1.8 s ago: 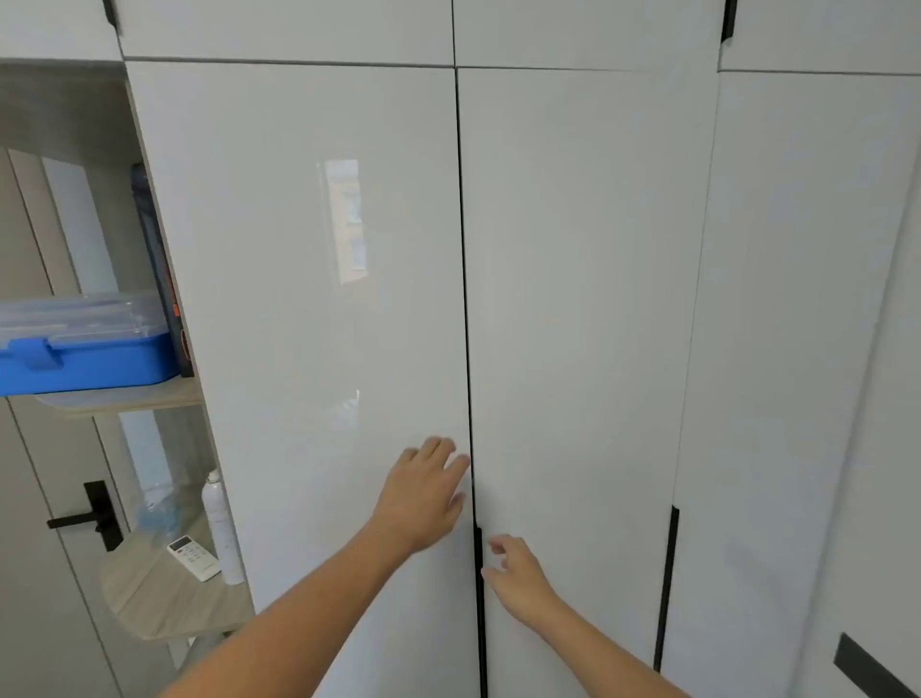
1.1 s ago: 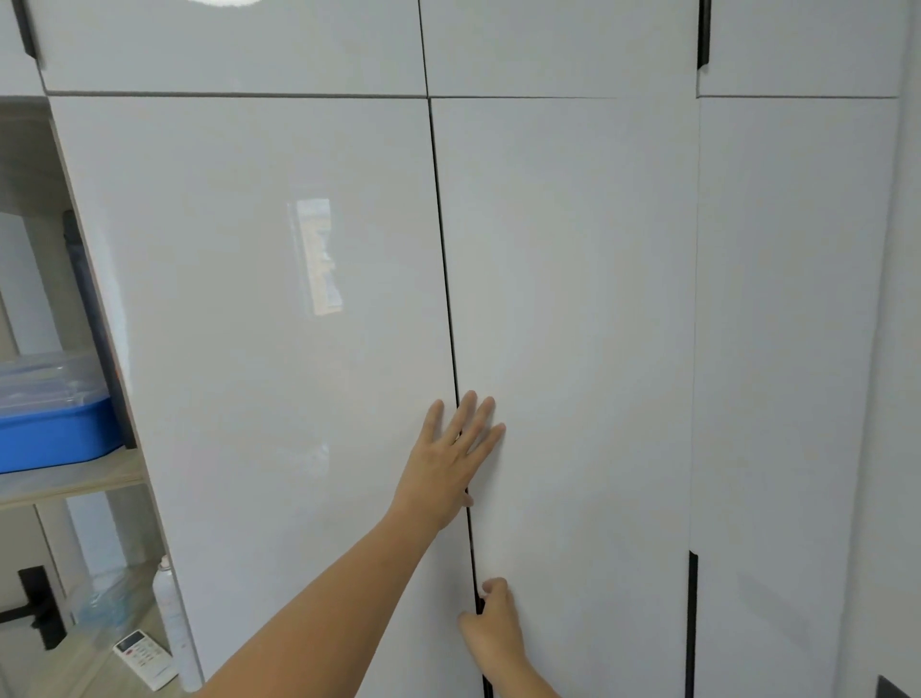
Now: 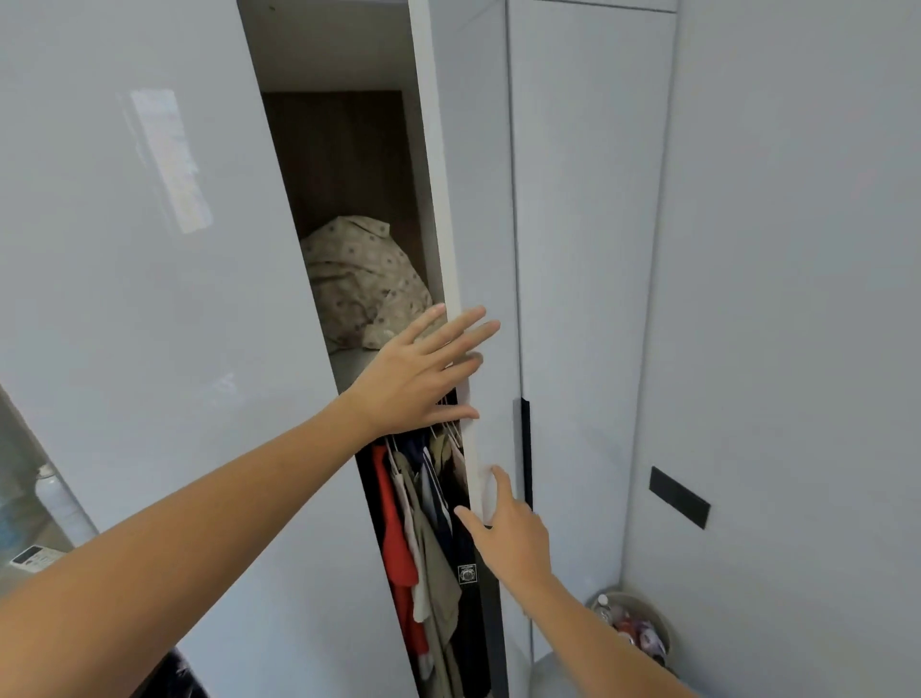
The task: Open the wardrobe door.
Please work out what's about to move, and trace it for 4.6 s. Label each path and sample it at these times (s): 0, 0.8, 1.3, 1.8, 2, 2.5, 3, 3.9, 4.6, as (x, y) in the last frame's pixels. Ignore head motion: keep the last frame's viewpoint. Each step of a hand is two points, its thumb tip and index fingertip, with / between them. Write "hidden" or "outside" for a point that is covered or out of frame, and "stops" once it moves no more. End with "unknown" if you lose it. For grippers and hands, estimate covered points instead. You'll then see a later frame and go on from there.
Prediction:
white wardrobe door with black handle: (486, 353) (587, 395) (578, 360) stops
plain glossy white wardrobe door: (180, 360) (180, 360) (180, 360) (180, 360) (180, 360) (186, 335) (195, 348) (115, 439) outside
left hand: (480, 404)/(466, 354) (672, 377)/(669, 310) (592, 370)/(605, 327) (400, 389)/(402, 352) (354, 391)/(354, 357) (322, 358)/(324, 317) (331, 354)/(322, 322) (239, 428)/(171, 315) outside
right hand: (461, 503)/(494, 463) (632, 488)/(623, 475) (610, 502)/(632, 467) (449, 483)/(467, 449) (393, 472)/(412, 438) (332, 423)/(341, 389) (325, 411)/(337, 402) (248, 564)/(256, 527) outside

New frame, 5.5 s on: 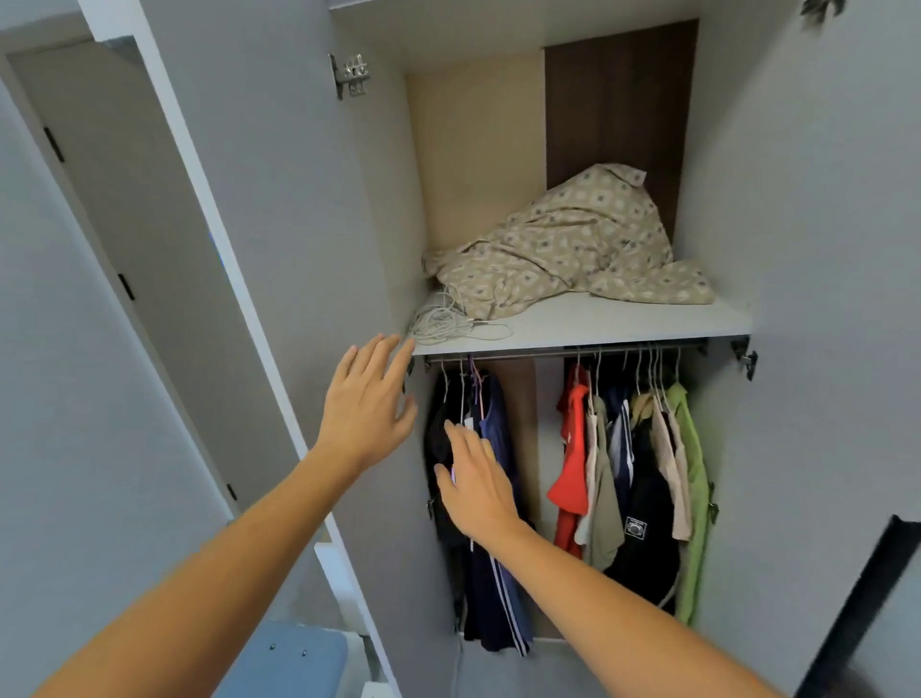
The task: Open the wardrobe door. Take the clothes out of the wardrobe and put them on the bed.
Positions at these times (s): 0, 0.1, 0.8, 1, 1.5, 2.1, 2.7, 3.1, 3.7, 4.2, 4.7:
red top on hanger: (571, 475) (571, 475) (571, 475) (571, 475) (571, 475) (568, 451) (566, 448) (558, 455) (560, 509) (526, 577) outside
blue top on pink hanger: (498, 439) (498, 439) (498, 439) (498, 439) (498, 439) (507, 363) (509, 348) (509, 367) (546, 424) (532, 552) outside
left hand: (410, 396)/(405, 343) (440, 402)/(434, 358) (515, 424)/(497, 421) (513, 422)/(497, 421) (496, 424)/(483, 425) (496, 439)/(501, 425) (517, 400)/(518, 413) (522, 407)/(513, 421) (515, 464)/(519, 477) (489, 557)/(499, 577) outside
right hand: (443, 462)/(451, 420) (480, 461)/(487, 419) (567, 437)/(572, 417) (561, 434)/(566, 417) (564, 422)/(577, 408) (581, 416)/(581, 412) (566, 389)/(566, 399) (557, 407)/(553, 418) (549, 459)/(551, 474) (516, 541)/(524, 561) outside

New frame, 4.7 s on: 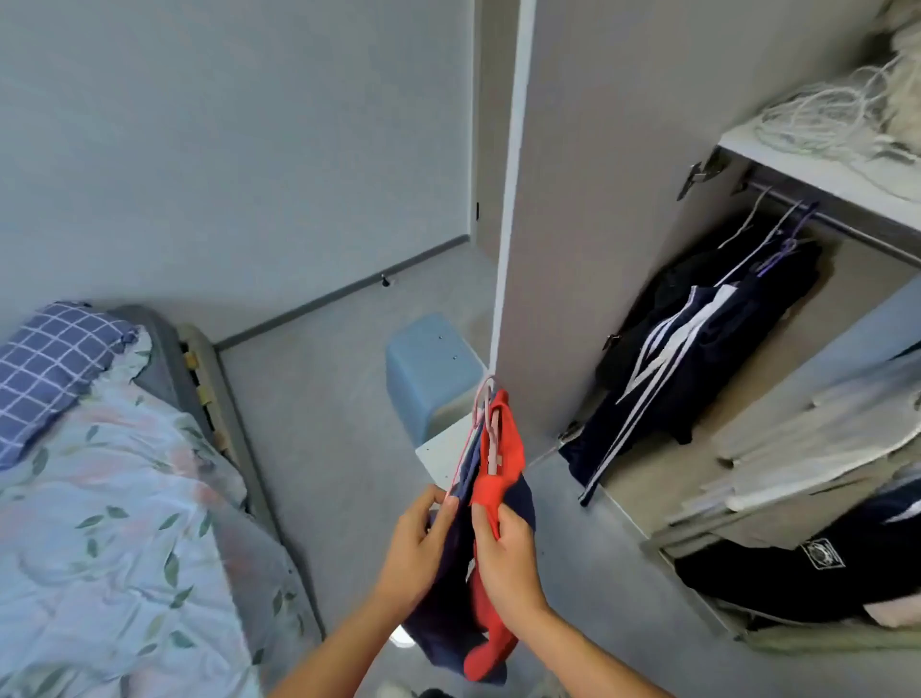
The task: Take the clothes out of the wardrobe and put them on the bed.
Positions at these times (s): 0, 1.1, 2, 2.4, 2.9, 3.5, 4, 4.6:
red top on hanger: (491, 525) (195, 501) (110, 478) (87, 522) (121, 528) (124, 569) (137, 553) (137, 553)
blue top on pink hanger: (450, 561) (148, 521) (64, 517) (52, 575) (128, 590) (169, 604) (178, 592) (178, 592)
left hand: (455, 499)/(454, 522) (41, 483)/(51, 504) outside outside outside outside outside outside
right hand: (478, 506)/(478, 534) (84, 449)/(98, 466) outside outside outside outside outside outside

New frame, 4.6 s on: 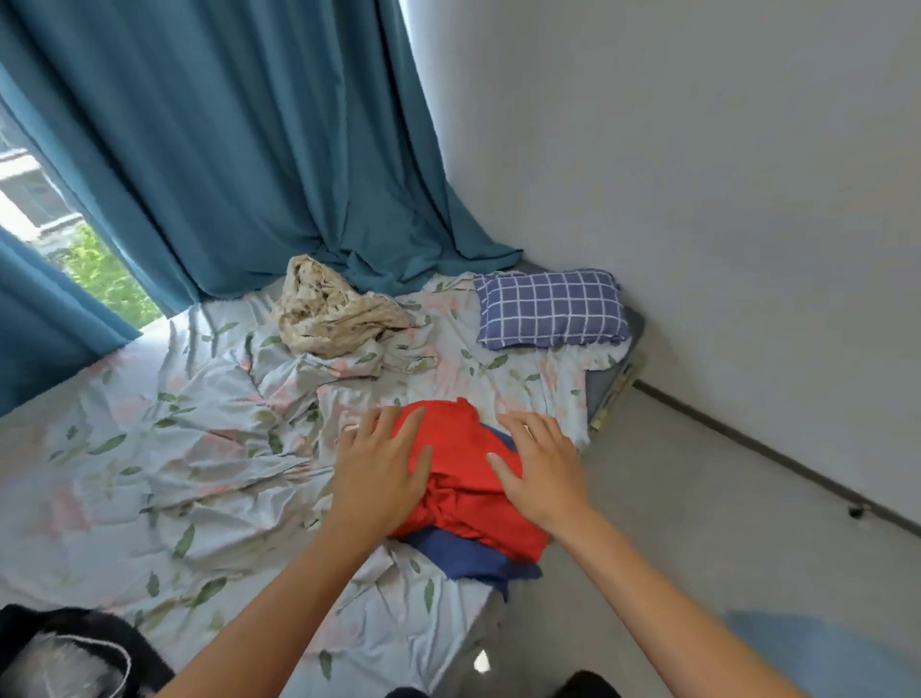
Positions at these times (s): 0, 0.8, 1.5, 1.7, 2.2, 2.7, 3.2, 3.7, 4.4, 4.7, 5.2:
left hand: (427, 447)/(418, 417) outside unknown
right hand: (491, 452)/(501, 419) outside unknown

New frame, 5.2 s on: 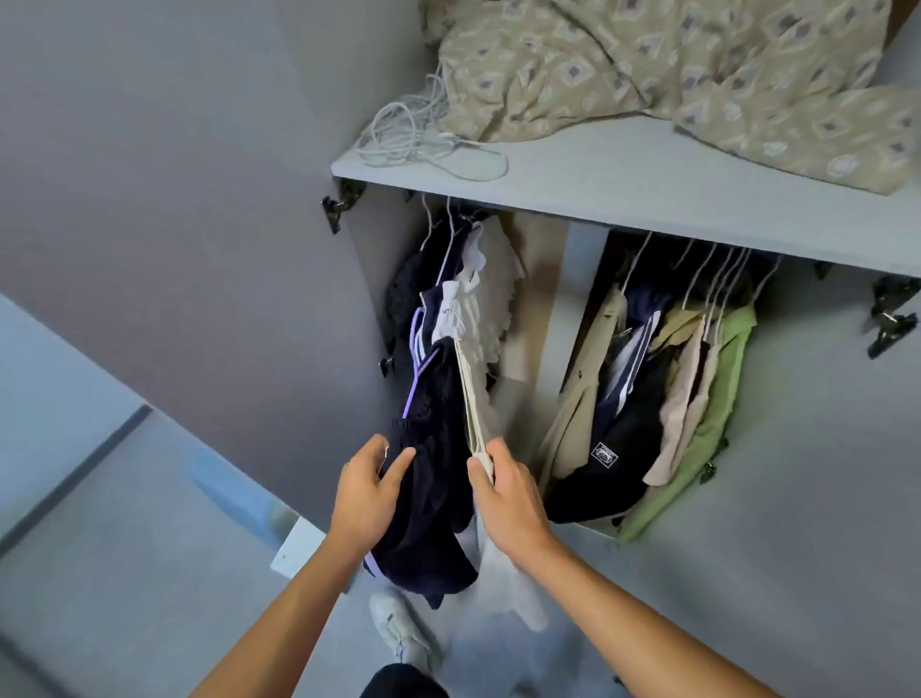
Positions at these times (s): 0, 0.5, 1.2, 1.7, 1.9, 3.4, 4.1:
navy white-striped garment on purple hanger: (429, 482) (292, 657) outside outside outside outside outside
cream top on white hanger: (486, 496) (319, 614) outside outside outside outside outside
left hand: (409, 448)/(376, 473) (236, 651)/(230, 678) outside outside outside outside outside
right hand: (474, 459)/(490, 476) (307, 653)/(326, 669) outside outside outside outside outside

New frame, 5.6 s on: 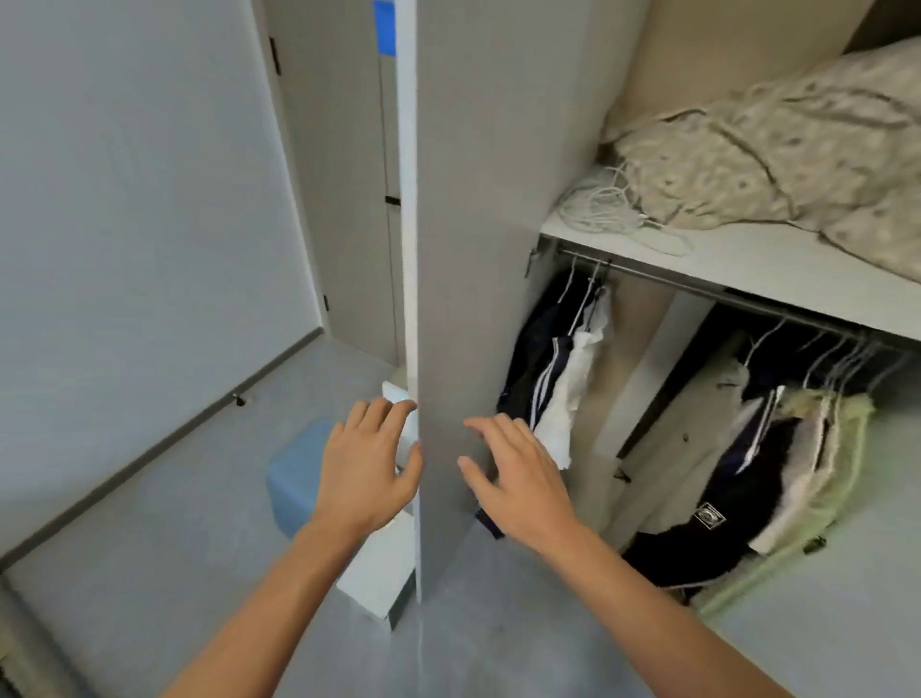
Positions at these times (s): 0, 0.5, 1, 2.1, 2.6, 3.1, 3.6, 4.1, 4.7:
white ruffled top on dark hanger: (571, 381) (571, 381) (571, 381) (564, 429) (574, 435) (602, 439) (535, 552) (411, 690) outside
khaki garment on white hanger: (684, 453) (684, 453) (684, 453) (684, 449) (687, 438) (691, 434) (621, 506) (501, 620) outside
left hand: (417, 444)/(409, 415) (646, 430)/(634, 402) (670, 392)/(658, 374) (596, 356)/(594, 356) (644, 322)/(640, 340) (670, 355)/(654, 374) (590, 463)/(581, 494) (411, 639)/(410, 680) outside
right hand: (465, 454)/(470, 425) (712, 448)/(719, 413) (756, 412)/(771, 384) (737, 396)/(731, 396) (739, 361)/(729, 364) (728, 399)/(732, 408) (642, 491)/(656, 504) (524, 664)/(530, 673) outside

